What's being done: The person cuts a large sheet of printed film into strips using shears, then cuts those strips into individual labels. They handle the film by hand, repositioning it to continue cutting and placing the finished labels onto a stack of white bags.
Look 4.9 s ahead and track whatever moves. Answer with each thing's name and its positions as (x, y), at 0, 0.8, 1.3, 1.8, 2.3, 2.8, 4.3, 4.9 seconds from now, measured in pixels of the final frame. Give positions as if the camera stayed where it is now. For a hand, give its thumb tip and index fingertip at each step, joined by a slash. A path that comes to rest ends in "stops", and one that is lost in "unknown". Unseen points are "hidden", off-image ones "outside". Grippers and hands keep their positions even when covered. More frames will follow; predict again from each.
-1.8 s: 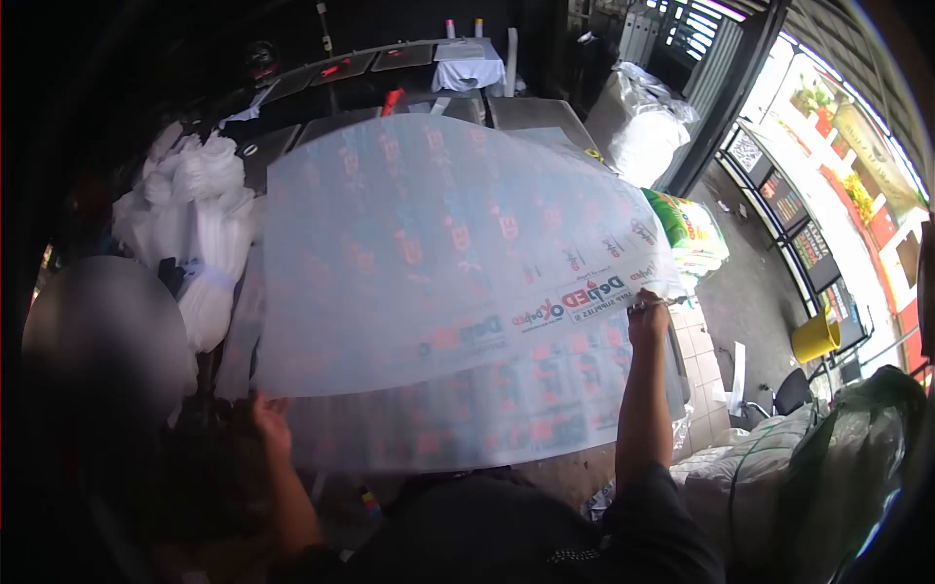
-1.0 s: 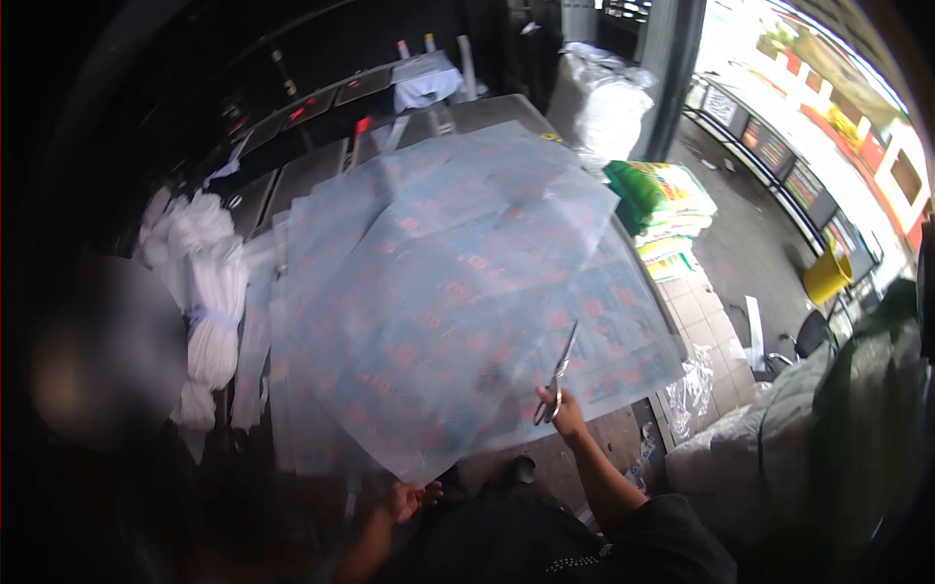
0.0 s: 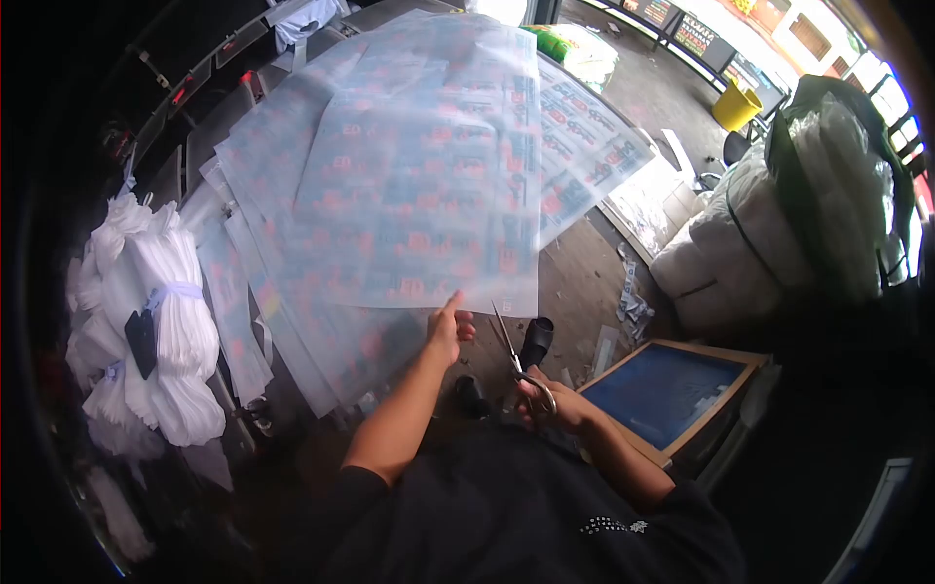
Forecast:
large metal shears: (517, 365) (480, 346) (481, 338) (484, 334) (488, 325) (485, 294) (499, 166) (511, 131)
large printed film sheet: (431, 182) (430, 187) (424, 190) (428, 190) (431, 188) (424, 190) (439, 157) (453, 145)
left hand: (464, 295)/(465, 305) (476, 289)/(488, 296) (473, 288)/(487, 300) (477, 289)/(491, 293) (473, 297)/(488, 306) (462, 314)/(469, 311) (439, 340)/(439, 326) (434, 352)/(432, 341)
right hand: (523, 377)/(515, 389) (463, 353)/(469, 367) (484, 340)/(465, 359) (479, 343)/(469, 358) (474, 330)/(476, 348) (474, 292)/(477, 311) (488, 161)/(491, 183) (500, 129)/(502, 146)

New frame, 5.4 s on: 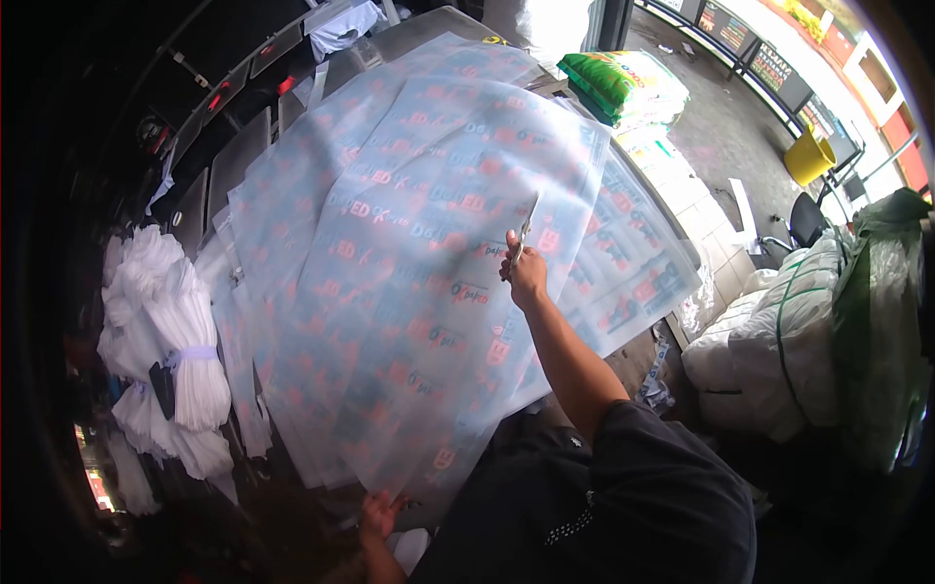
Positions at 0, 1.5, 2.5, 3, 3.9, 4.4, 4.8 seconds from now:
large metal shears: (523, 234) (554, 182) (591, 154) (566, 223) (353, 477) (330, 496) (314, 483)
large printed film sheet: (446, 263) (441, 262) (430, 279) (403, 252) stops
printed film strip: hidden hidden hidden (218, 546) (278, 455) (294, 428) (297, 425)
left hand: (384, 490)/(385, 477) (374, 497)/(373, 483) (373, 501)/(373, 493) (241, 514)/(231, 502) (254, 472)/(259, 466) (294, 438)/(303, 438) (298, 440)/(302, 436)
right hand: (511, 227)/(511, 250) (543, 175)/(542, 195) (581, 151)/(579, 142) (559, 228)/(549, 233) (359, 501)/(370, 489) (328, 499)/(348, 512) (307, 491)/(327, 492)

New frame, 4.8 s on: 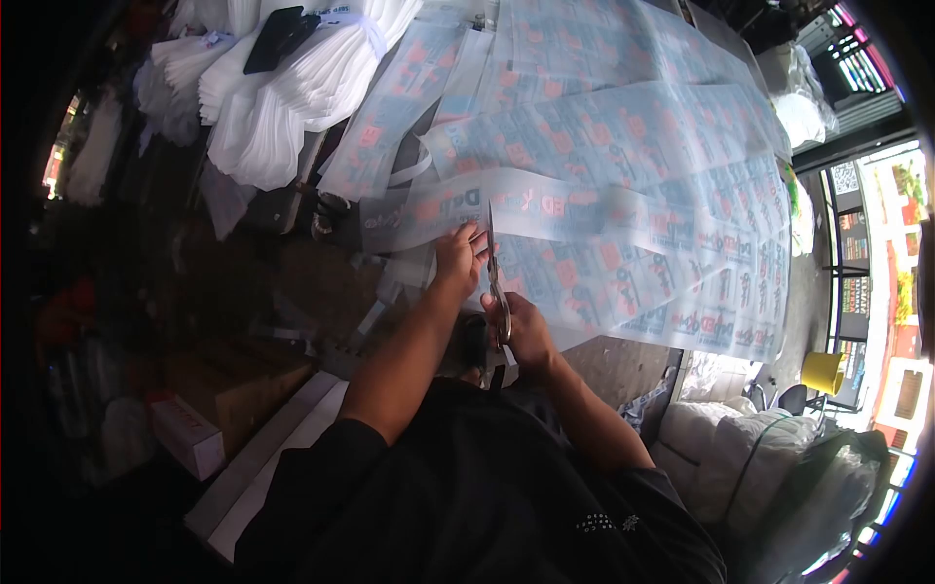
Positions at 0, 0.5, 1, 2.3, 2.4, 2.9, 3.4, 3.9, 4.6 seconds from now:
large metal shears: (497, 285) (493, 273) (493, 228) (629, 278) (630, 274) (628, 259) (628, 234) (684, 292) (704, 305)
printed film strip: (548, 207) (550, 216) (617, 223) (657, 217) (657, 218) (660, 216) (705, 228) (705, 228) (725, 238)
cut printed film labels: hidden hidden (423, 224) hidden hidden hidden (544, 218) (549, 211) hidden
left hand: (474, 219)/(475, 219) (467, 221)/(476, 216) (460, 230)/(472, 235) (593, 221)/(586, 224) (595, 224)/(590, 226) (591, 225)/(587, 229) (583, 228)/(581, 234) (622, 245)/(588, 217) (665, 263)/(669, 226)
right hand: (490, 290)/(488, 307) (482, 285)/(487, 304) (480, 240)/(482, 248) (636, 280)/(611, 301) (631, 278)/(615, 300) (628, 269)/(616, 289) (628, 239)/(615, 257) (680, 306)/(672, 314) (708, 316)/(694, 326)

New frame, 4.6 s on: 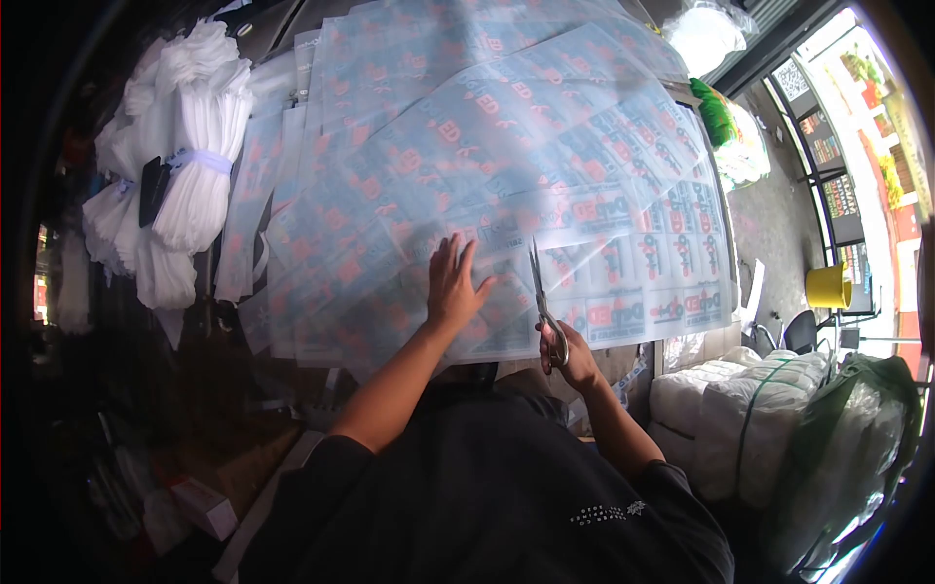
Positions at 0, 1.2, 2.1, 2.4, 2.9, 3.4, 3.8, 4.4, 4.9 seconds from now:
large metal shears: (544, 310) (534, 286) (639, 226) (640, 214) (650, 256) (651, 302) (639, 304) (613, 299) (611, 299)
printed film strip: (533, 226) (556, 236) (574, 248) (572, 239) (571, 237) (571, 237) (578, 241) (566, 222) (587, 230)
left hand: (489, 275)/(470, 237) (510, 269)/(514, 264) (530, 266)/(513, 226) (535, 261)/(511, 209) (535, 263)/(514, 214) (548, 273)/(541, 226) (552, 279)/(548, 230) (581, 275)/(573, 228) (586, 268)/(583, 228)
right hand: (545, 324)/(543, 336) (529, 291)/(534, 312) (633, 252)/(642, 240) (630, 240)/(639, 231) (631, 263)/(641, 261) (654, 318)/(644, 323) (655, 325)/(635, 323) (630, 313)/(610, 314) (637, 313)/(609, 315)

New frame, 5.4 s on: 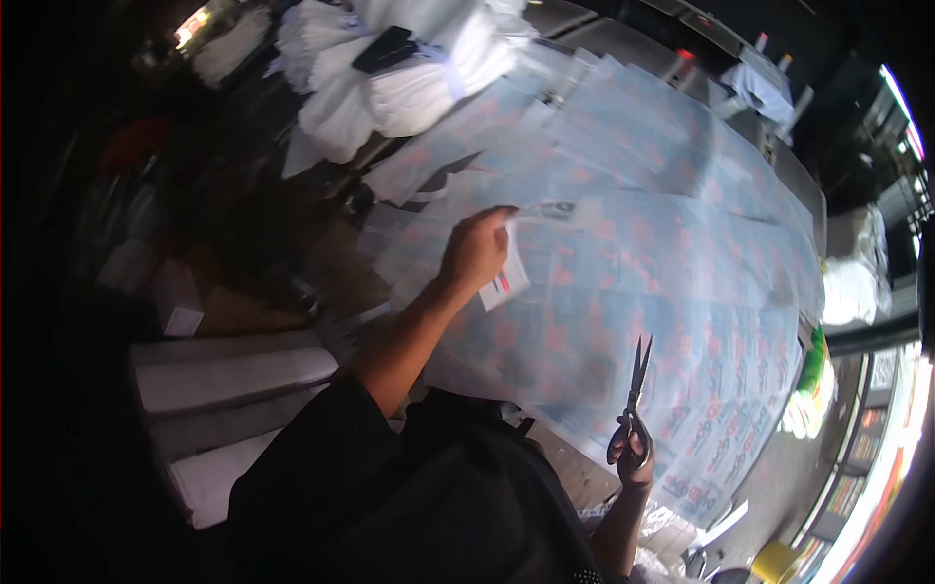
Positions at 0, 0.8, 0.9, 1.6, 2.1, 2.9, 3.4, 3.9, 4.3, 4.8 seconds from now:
large metal shears: (633, 409) (543, 327) (527, 328) (506, 308) (512, 354) (539, 348) (545, 358) (525, 345) (498, 320) (450, 268)
cut printed film labels: hidden hidden hidden (354, 220) (479, 223) (506, 270) (506, 270) (525, 262) (508, 241) (307, 180)
left hand: (517, 239)/(529, 221) (422, 249)/(404, 222) (400, 243)/(378, 222) (327, 190)/(329, 190) (418, 214)/(418, 211) (489, 297)/(497, 250) (493, 298)/(502, 256) (506, 300)/(512, 255) (475, 262)/(487, 247) (282, 182)/(285, 169)
right hand: (640, 431)/(622, 416) (543, 357)/(541, 351) (529, 356)/(527, 353) (485, 324)/(495, 322) (508, 366)/(503, 366) (542, 362)/(527, 364) (552, 375)/(535, 379) (529, 348)/(514, 353) (498, 331)/(492, 341) (449, 294)/(444, 284)

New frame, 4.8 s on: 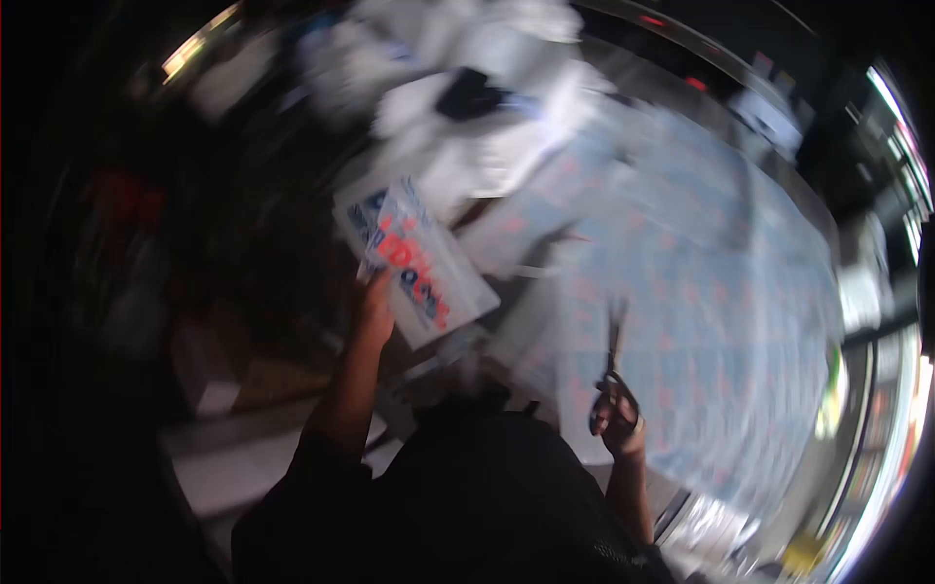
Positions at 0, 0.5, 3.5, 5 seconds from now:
large metal shears: (614, 368) (522, 320) hidden (857, 338)
large printed film sheet: (687, 314) (687, 314) (843, 257) (780, 242)
cut printed film labels: (413, 263) (194, 202) hidden hidden
left hand: (386, 267)/(379, 246) (219, 231)/(201, 212) outside/(773, 2) (620, 188)/(615, 198)
right hand: (628, 397)/(599, 380) (537, 347)/(520, 335) (914, 343)/(916, 345) (840, 325)/(843, 327)

